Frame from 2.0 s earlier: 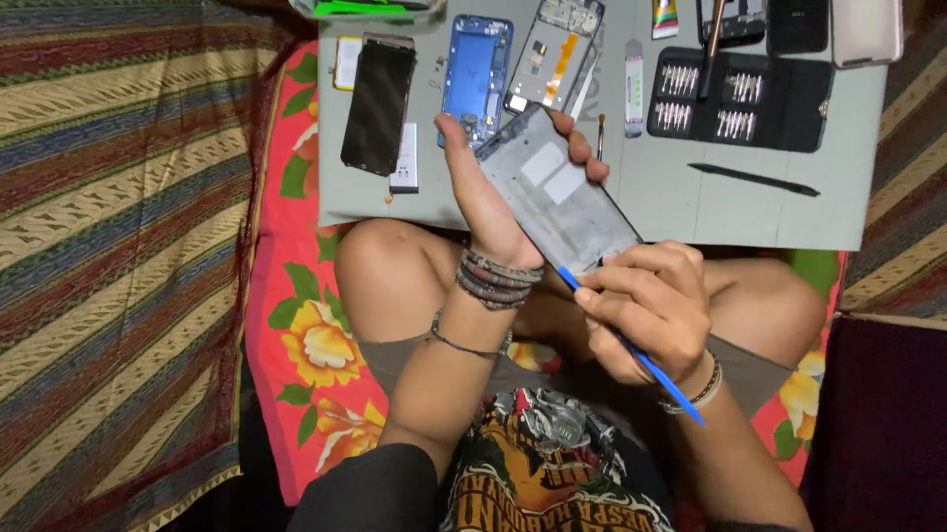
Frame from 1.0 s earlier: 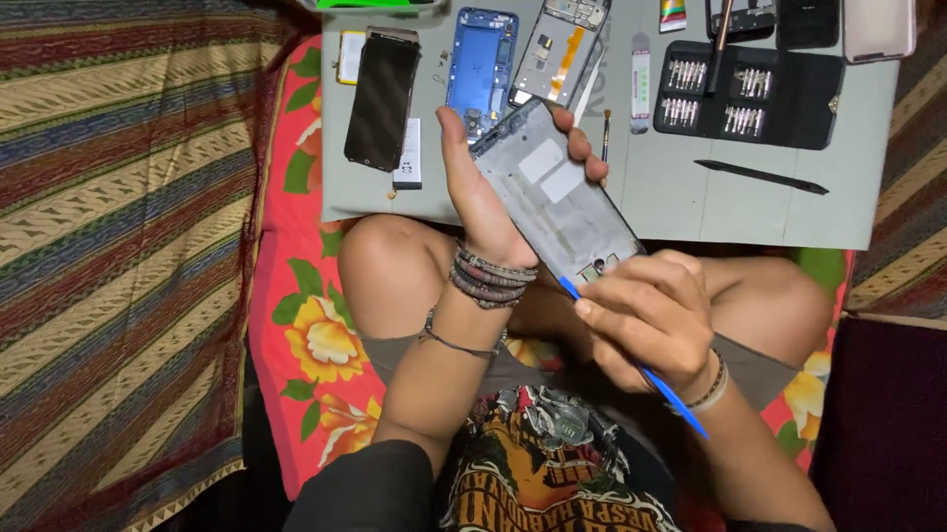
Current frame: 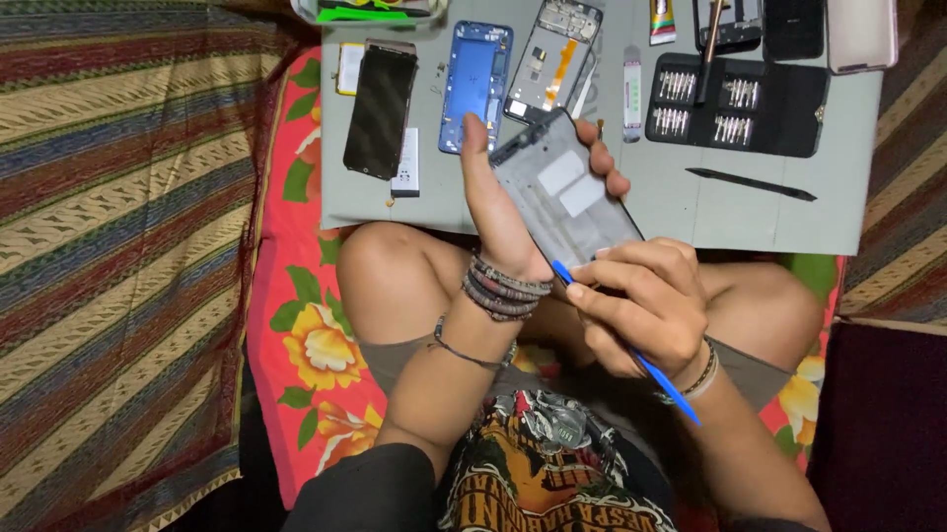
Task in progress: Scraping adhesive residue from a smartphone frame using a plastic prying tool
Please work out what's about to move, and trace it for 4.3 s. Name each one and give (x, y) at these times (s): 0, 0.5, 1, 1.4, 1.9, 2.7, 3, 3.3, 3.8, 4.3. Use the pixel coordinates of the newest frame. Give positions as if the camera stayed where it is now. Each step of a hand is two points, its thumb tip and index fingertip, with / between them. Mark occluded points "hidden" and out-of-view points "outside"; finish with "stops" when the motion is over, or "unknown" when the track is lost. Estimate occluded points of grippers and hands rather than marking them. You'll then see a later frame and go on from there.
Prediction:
gray smartphone frame: (570, 204) (561, 204) (571, 184) (579, 183) (540, 164) (550, 164) (548, 166) (550, 182) (580, 172) (600, 183)
blue plastic prying tool: (626, 341) (620, 347) (734, 304) (692, 198) (639, 193) (636, 194) (661, 199) (576, 259) (632, 233) (648, 224)
left hand: (464, 118)/(583, 132) (441, 125)/(554, 131) (431, 158)/(504, 108) (537, 209)/(543, 194) (521, 186)/(523, 209) (531, 195)/(516, 147) (558, 216)/(522, 150) (558, 209)/(529, 167) (566, 232)/(563, 214) (555, 218)/(564, 204)
right hand: (580, 317)/(570, 292) (575, 316)/(567, 294) (740, 278)/(719, 229) (651, 170)/(662, 136) (613, 172)/(604, 161) (613, 178)/(608, 165) (639, 176)/(629, 164) (538, 256)/(556, 217) (620, 220)/(603, 205) (631, 208)/(615, 187)

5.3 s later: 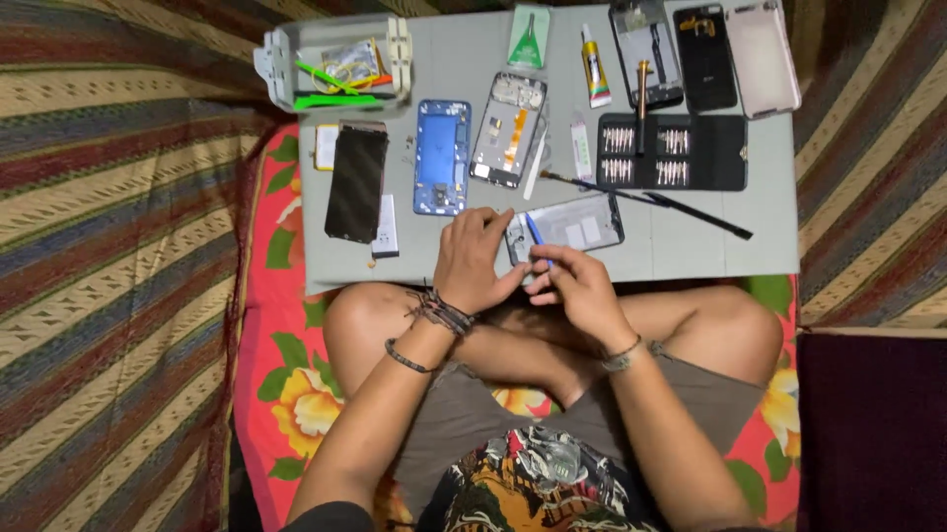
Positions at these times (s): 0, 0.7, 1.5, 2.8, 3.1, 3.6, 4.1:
blue plastic prying tool: (542, 247) (571, 260) (560, 254) (551, 259) stops
right hand: (555, 268)/(533, 249) (563, 254)/(551, 233) (550, 244)/(543, 230) (534, 237)/(527, 230) (529, 239)/(519, 233) (534, 238)/(523, 235) (541, 236)/(529, 234)

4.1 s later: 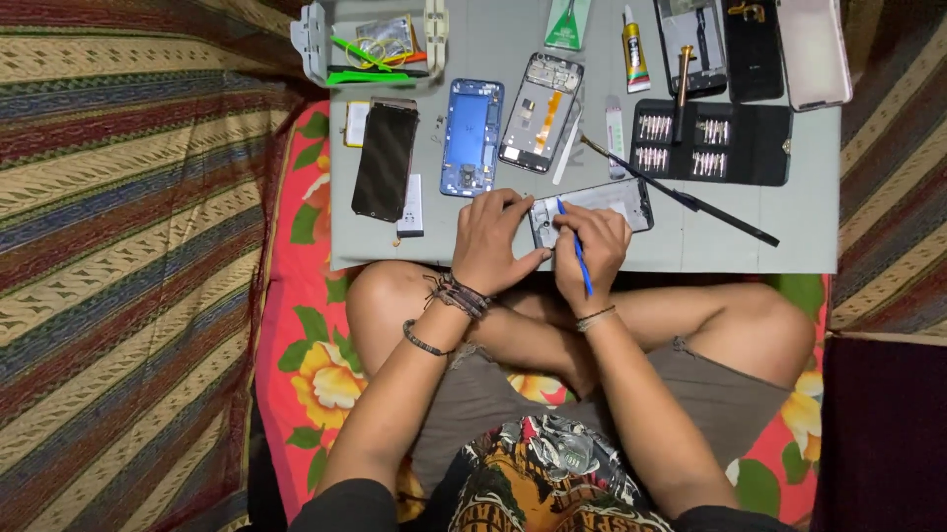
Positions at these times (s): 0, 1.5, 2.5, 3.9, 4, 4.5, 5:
blue plastic prying tool: (576, 247) (603, 219) (611, 211) (603, 218) (609, 216) (602, 213) (592, 211)
right hand: (565, 223)/(553, 220) (583, 211)/(567, 201) (589, 207)/(577, 198) (586, 213)/(570, 214) (592, 209)/(578, 210) (579, 208)/(573, 190) (565, 209)/(572, 203)

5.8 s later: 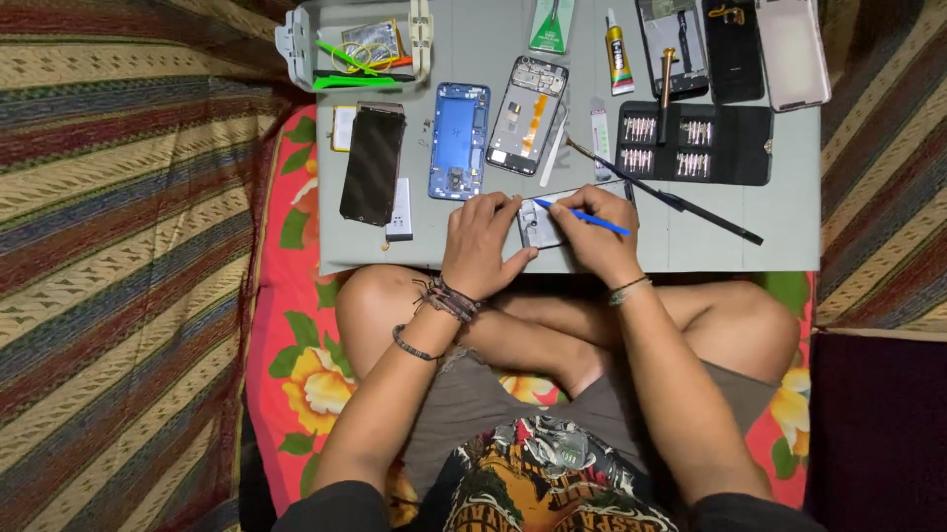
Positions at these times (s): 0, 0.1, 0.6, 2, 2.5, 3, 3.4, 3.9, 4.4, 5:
blue plastic prying tool: (583, 216) (587, 213) (581, 218) (569, 223) (567, 228) stops
right hand: (557, 211)/(561, 208) (562, 208)/(564, 205) (557, 212)/(558, 210) (539, 212)/(546, 213) (536, 215)/(544, 215) (529, 217)/(538, 214) (534, 216)/(542, 211) (531, 217)/(537, 213) (532, 215)/(538, 211) (537, 211)/(541, 210)

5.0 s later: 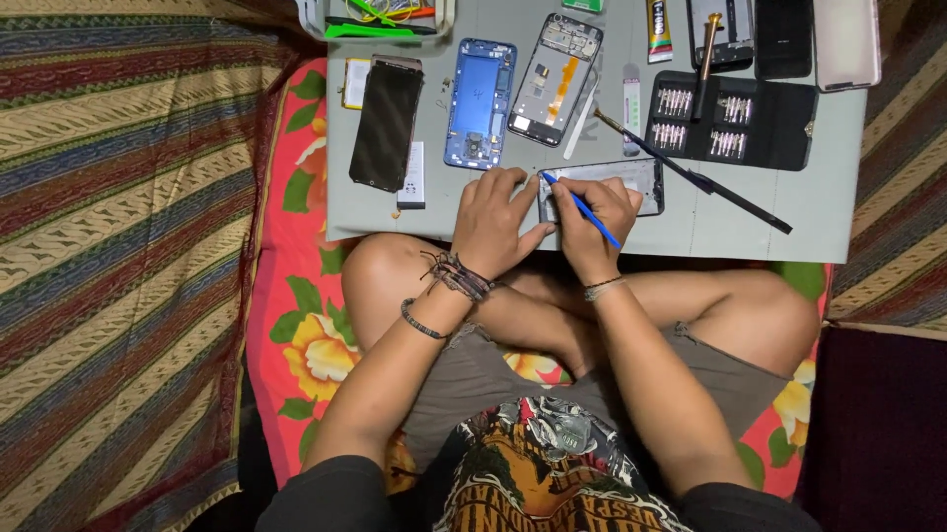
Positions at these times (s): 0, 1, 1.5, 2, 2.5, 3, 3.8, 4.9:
blue plastic prying tool: (582, 210) (567, 221) (572, 218) (574, 218) (640, 215) (621, 192) (630, 189) (629, 181)
left hand: (552, 223)/(537, 180) (543, 223)/(539, 180) (548, 224)/(539, 181) (549, 223)/(539, 182) (555, 224)/(539, 182) (553, 218)/(560, 195) (555, 218)/(560, 199) (558, 223)/(577, 205)
right hand: (553, 184)/(558, 183) (537, 190)/(542, 188) (545, 188)/(547, 182) (546, 185)/(547, 177) (600, 185)/(587, 185) (629, 198)/(624, 191) (644, 199)/(635, 191) (649, 193)/(645, 188)

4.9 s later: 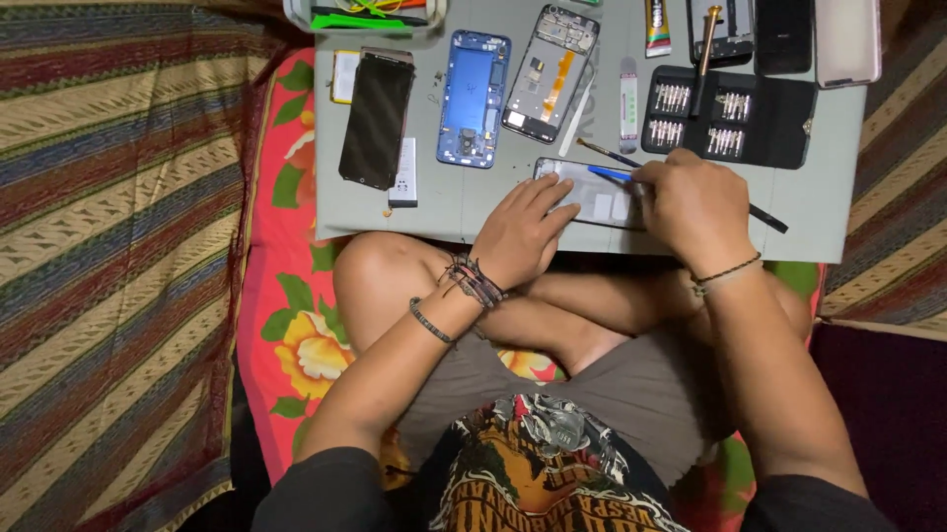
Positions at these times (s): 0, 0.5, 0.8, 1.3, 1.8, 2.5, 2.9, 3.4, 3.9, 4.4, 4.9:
blue plastic prying tool: (630, 179) (622, 182) (618, 178) (626, 187) (609, 182) (617, 183) (601, 178) (594, 186) (619, 203) (627, 215) (651, 216)
left hand: (558, 222)/(577, 204) (561, 226)/(578, 204) (561, 226)/(578, 205) (561, 226)/(578, 204) (562, 228)/(577, 203) (553, 224)/(561, 199) (556, 223)/(563, 201) (559, 222)/(564, 202) (563, 215)/(562, 184) (504, 154)/(495, 188) (561, 220)/(565, 199)
right hand: (650, 191)/(646, 186) (638, 198)/(633, 188) (637, 195)/(632, 185) (641, 198)/(636, 195) (624, 191)/(616, 187) (634, 206)/(622, 186) (608, 190)/(598, 182) (603, 198)/(589, 182) (629, 214)/(620, 195) (631, 230)/(626, 211) (667, 236)/(651, 214)

